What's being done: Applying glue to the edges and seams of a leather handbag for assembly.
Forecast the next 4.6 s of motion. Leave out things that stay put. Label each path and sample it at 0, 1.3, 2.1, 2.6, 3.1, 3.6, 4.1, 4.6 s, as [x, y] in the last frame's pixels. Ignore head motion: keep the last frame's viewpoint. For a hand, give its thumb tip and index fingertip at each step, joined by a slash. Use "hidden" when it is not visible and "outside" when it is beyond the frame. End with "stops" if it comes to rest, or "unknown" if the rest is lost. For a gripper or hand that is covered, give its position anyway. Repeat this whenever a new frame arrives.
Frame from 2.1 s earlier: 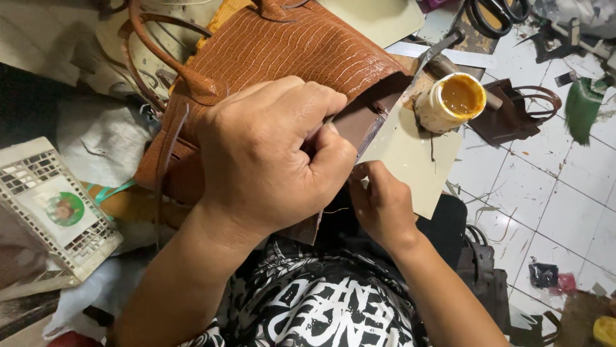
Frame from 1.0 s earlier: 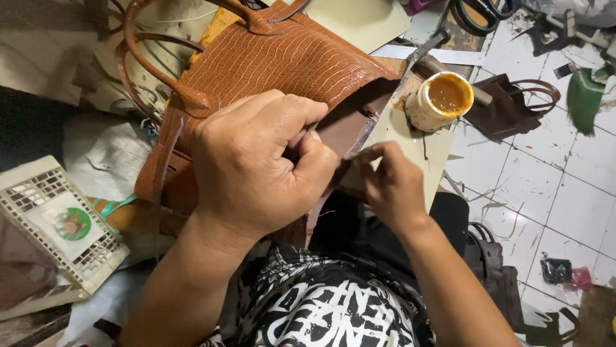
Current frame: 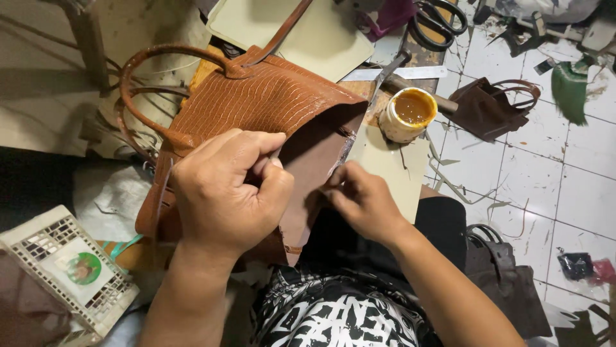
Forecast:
tan crocodile-pattern leather handbag: [255, 120] [283, 115] [284, 131] [276, 86] [277, 120] [279, 139] [271, 143] [270, 142]
small glue applicator stick: [329, 181] hidden outside outside [382, 41] [369, 63] [430, 114] [424, 115]
left hand: [268, 162]/[280, 142] [314, 221]/[318, 199] [182, 176]/[181, 167] [151, 161]/[150, 152] [142, 143]/[163, 132] [160, 150]/[162, 128] [153, 150]/[153, 126] [151, 148]/[152, 122]
right hand: [339, 191]/[338, 184] outside outside outside [401, 46]/[426, 19] [381, 63]/[395, 48] [439, 116]/[437, 112] [437, 118]/[435, 109]

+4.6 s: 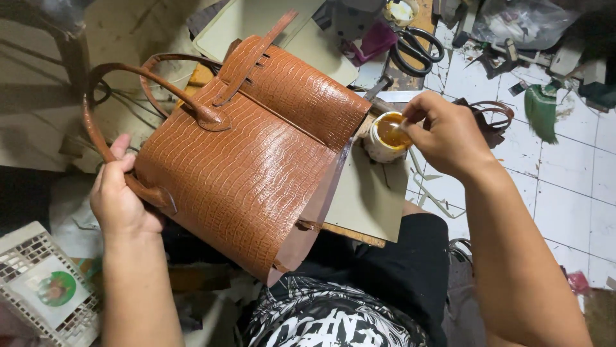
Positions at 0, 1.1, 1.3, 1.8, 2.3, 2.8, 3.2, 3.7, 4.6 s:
small glue applicator stick: [398, 126] hidden hidden hidden hidden hidden hidden [378, 158] [400, 128]
right hand: [410, 129]/[408, 121] [345, 174]/[345, 167] [343, 195]/[337, 182] [347, 179]/[343, 168] [337, 197]/[336, 189] [358, 173]/[350, 162] [343, 192]/[337, 184] [384, 160]/[393, 155] [413, 127]/[418, 121]

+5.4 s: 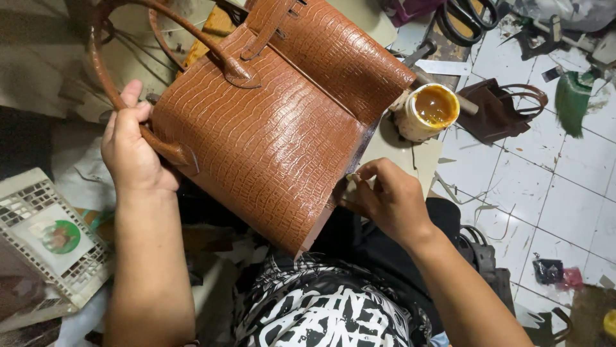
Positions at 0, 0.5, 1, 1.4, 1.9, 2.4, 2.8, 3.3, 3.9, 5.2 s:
small glue applicator stick: [352, 177] hidden hidden hidden hidden [354, 185] hidden hidden hidden [353, 190]
right hand: [359, 185]/[364, 180] [350, 198]/[352, 188] [343, 210]/[347, 201] [339, 208]/[343, 203] [337, 217]/[338, 216] [355, 192]/[361, 191] [353, 208]/[349, 198] [343, 210]/[346, 199] [335, 212]/[339, 198] [357, 185]/[366, 180]

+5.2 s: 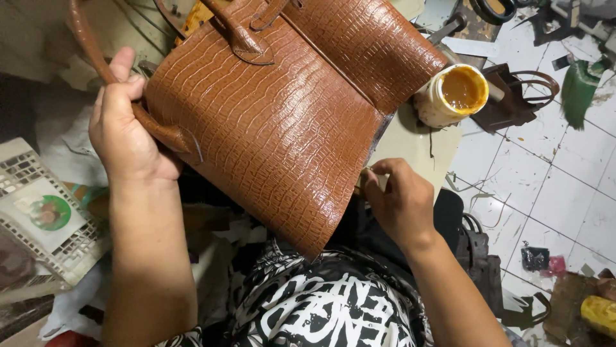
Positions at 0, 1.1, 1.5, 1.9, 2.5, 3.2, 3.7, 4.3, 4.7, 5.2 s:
tan crocodile-pattern leather handbag: [289, 106] [282, 110] [268, 96] [281, 99] [315, 99] [318, 43] [284, 48] [275, 33] [316, 57] [314, 76]
small glue applicator stick: [363, 177] [403, 137] [421, 119] [434, 50] outside hidden outside [489, 36] [449, 1] [412, 31]
left hand: [132, 87]/[129, 51] [126, 86]/[123, 49] [117, 82]/[117, 44] [121, 80]/[113, 42] [135, 162]/[114, 62] [189, 131]/[190, 92] [193, 100]/[186, 62] [245, 161]/[282, 155] [246, 152]/[274, 149] [246, 150]/[269, 141]
right hand: [367, 173]/[379, 168] [351, 205]/[350, 196] [433, 130]/[458, 117] [452, 55]/[469, 52] outside unknown

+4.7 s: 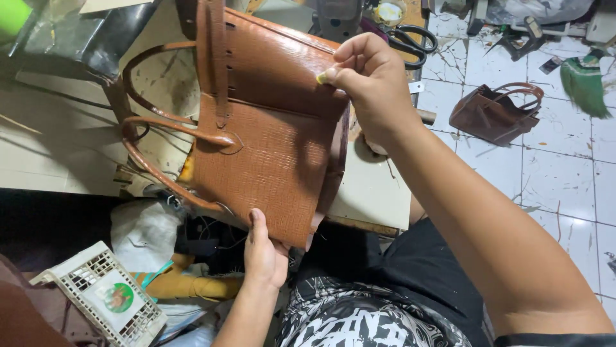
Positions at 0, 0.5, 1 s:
tan crocodile-pattern leather handbag: [269, 135] [276, 146] [282, 146]
small glue applicator stick: [322, 78] [324, 97] [411, 108]
left hand: [251, 214]/[275, 206] [249, 212]/[269, 201] [261, 223]/[272, 209]
right hand: [330, 76]/[337, 62] [329, 94]/[334, 82] [418, 106]/[422, 99]

